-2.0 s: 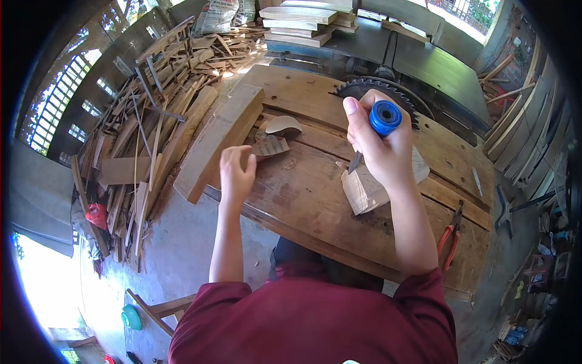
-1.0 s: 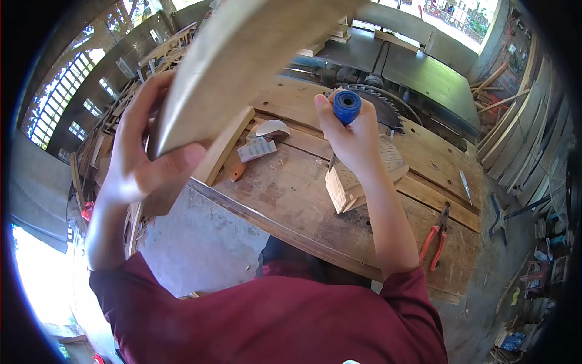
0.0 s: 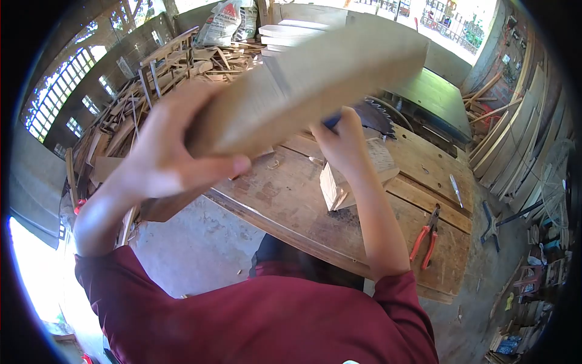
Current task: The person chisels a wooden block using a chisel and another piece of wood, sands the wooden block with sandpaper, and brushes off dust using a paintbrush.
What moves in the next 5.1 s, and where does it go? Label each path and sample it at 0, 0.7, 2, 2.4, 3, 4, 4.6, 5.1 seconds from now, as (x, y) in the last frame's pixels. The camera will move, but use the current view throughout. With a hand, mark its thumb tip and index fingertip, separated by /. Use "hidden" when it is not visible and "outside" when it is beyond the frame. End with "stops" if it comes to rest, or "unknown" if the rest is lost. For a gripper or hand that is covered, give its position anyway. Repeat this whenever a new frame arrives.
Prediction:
blue-handled chisel: (331, 120) (332, 112) (326, 131) (345, 124) (378, 150) (331, 228) (218, 195) (255, 162)
long curved wooden beam: (277, 98) (269, 70) (271, 94) (215, 94) (220, 128) (217, 140) stops
left hand: (232, 168)/(226, 91) (220, 136)/(216, 48) (236, 137)/(238, 68) (212, 120)/(194, 81) (241, 148)/(217, 114) (312, 227)/(320, 189) (236, 182)/(233, 197) (277, 143)/(271, 164)
right hand: (307, 111)/(314, 121) (310, 112)/(319, 128) (306, 131)/(309, 141) (318, 111)/(322, 130) (398, 131)/(393, 134) (282, 207)/(295, 199) (355, 127)/(359, 130) (347, 135)/(354, 150)

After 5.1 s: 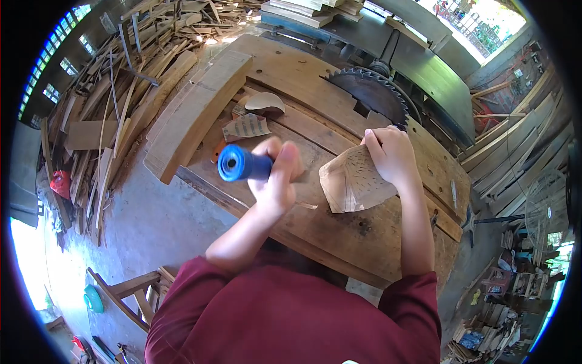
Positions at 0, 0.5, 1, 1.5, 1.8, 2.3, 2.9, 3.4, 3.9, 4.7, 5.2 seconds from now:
blue-handled chisel: (255, 167) (289, 132) (297, 134) (319, 138) (336, 135) (306, 128) (299, 138) (315, 134) (301, 152) (307, 128) (323, 130)
left hand: (289, 143)/(277, 171) (332, 112)/(318, 143) (336, 115)/(325, 144) (355, 123)/(338, 151) (365, 125)/(356, 149) (350, 117)/(330, 144) (344, 120)/(324, 149) (344, 123)/(329, 147) (345, 127)/(330, 155) (342, 119)/(326, 143) (357, 122)/(342, 148)

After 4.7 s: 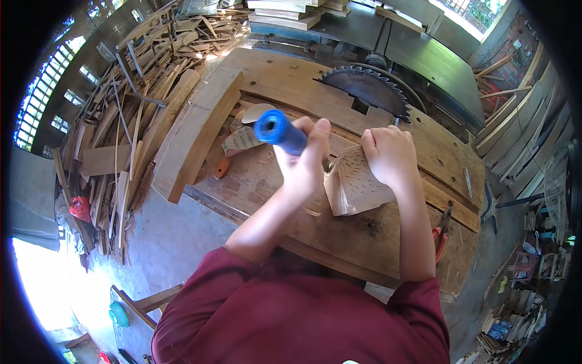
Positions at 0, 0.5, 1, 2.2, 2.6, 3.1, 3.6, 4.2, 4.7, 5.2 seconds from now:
blue-handled chisel: (288, 138) (305, 137) (300, 110) (310, 134) (283, 144) (300, 148) (298, 145) (318, 140) (348, 130) (360, 134)
carved wooden block: (361, 182) (361, 183) (360, 184) (362, 185) (362, 185) (363, 185) (364, 185) (368, 192) stops
left hand: (322, 123)/(309, 151) (339, 124)/(326, 152) (336, 109)/(316, 132) (343, 127)/(331, 150) (331, 128)/(310, 154) (341, 138)/(328, 161) (333, 133)/(318, 157) (347, 134)/(338, 155) (231, 138)/(206, 117) (208, 138)/(182, 114)

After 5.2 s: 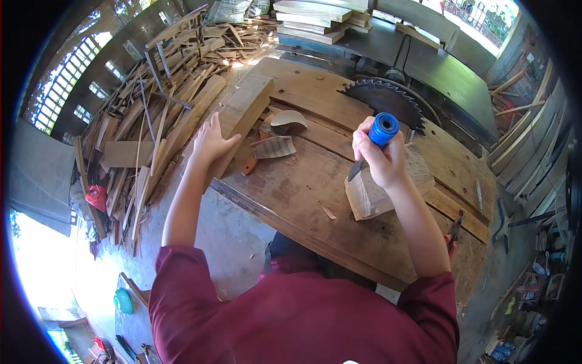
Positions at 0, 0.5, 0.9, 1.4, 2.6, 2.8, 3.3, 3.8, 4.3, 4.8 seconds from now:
blue-handled chisel: (377, 136) (379, 137) (376, 135) (362, 175) (358, 169) (354, 173) (354, 175) (363, 155) (357, 152) (383, 141)
long curved wooden beam: (229, 123) (228, 124) (246, 108) (361, 127) (336, 124) (344, 126) (340, 135) (341, 119) (346, 101) (256, 108)
left hand: (238, 138)/(214, 114) (254, 121)/(226, 98) (252, 121)/(251, 80) (297, 153)/(383, 88) (290, 149)/(368, 81) (294, 155)/(377, 93) (296, 166)/(365, 104) (293, 144)/(374, 75) (293, 142)/(364, 56) (256, 128)/(266, 76)
right hand: (354, 138)/(355, 142) (356, 139)/(357, 145) (353, 135)/(361, 151) (354, 140)/(355, 143) (348, 144)/(346, 148) (345, 151)/(345, 151) (348, 147)/(347, 143) (343, 150)/(343, 150) (336, 155)/(339, 158) (382, 117)/(379, 128)

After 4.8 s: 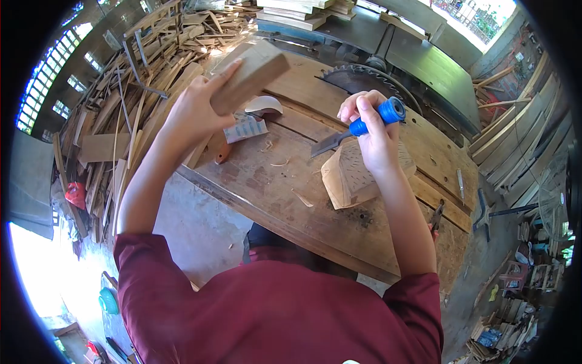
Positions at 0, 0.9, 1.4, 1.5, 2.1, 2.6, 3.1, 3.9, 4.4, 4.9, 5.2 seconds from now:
blue-handled chisel: (361, 126) (345, 121) (308, 135) (311, 158) (318, 159) (320, 158) (319, 156) (305, 143) (258, 146) (236, 176) (261, 173)
carved wooden block: (360, 174) (360, 174) (360, 174) (360, 174) (360, 174) (360, 174) (360, 174) (360, 174) (360, 174) (364, 186) (386, 196)
long curved wooden beam: (227, 93) (191, 119) stops
left hand: (228, 114)/(239, 60) (335, 150)/(341, 101) (314, 145)/(308, 141) (315, 166)/(308, 163) (326, 174)/(319, 173) (324, 173)/(321, 171) (325, 172)/(321, 173) (318, 155)/(317, 157) (267, 150)/(257, 151) (246, 180)/(235, 184) (267, 184)/(261, 167)
right hand: (361, 101)/(357, 113) (370, 95)/(360, 110) (403, 94)/(357, 80) (403, 91)/(364, 82) (400, 90)/(364, 87) (398, 91)/(363, 89) (394, 90)/(360, 89) (395, 91)/(361, 91) (334, 102)/(336, 116) (366, 214)/(356, 147) (384, 222)/(396, 158)

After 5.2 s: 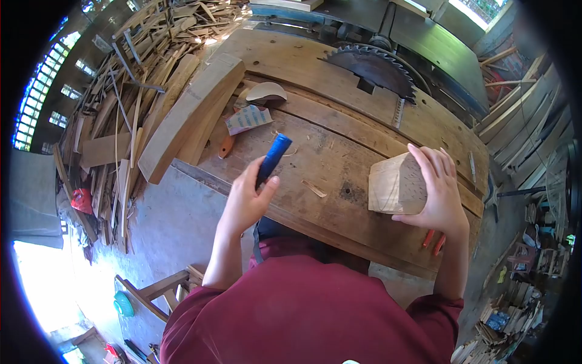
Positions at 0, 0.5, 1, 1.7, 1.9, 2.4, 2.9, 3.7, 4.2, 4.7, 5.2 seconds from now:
blue-handled chisel: (268, 167) (372, 165) (392, 157) (381, 181) stops
carved wooden block: (400, 184) (420, 190) stops
sandpaper pieces: (251, 115) (251, 115) (251, 115) (251, 115) (260, 113) (280, 94) (362, 83) (357, 91) stops
orange-handled paintbrush: (227, 145) (227, 145) (227, 145) (227, 145) (227, 145) (227, 145) (227, 145) (231, 121) (347, 173) (278, 164) (346, 154)
left hand: (276, 178)/(268, 159) (372, 178)/(364, 146) (387, 174)/(380, 146) (348, 144)/(337, 124) (258, 130)/(253, 114) (275, 110)/(277, 102) (345, 94)/(348, 88) (225, 145)/(214, 129) (353, 173)/(357, 162) (285, 157)/(280, 152) (360, 157)/(358, 144)
right hand: (401, 213)/(413, 146) (418, 220)/(442, 158) (419, 222)/(445, 161) stops

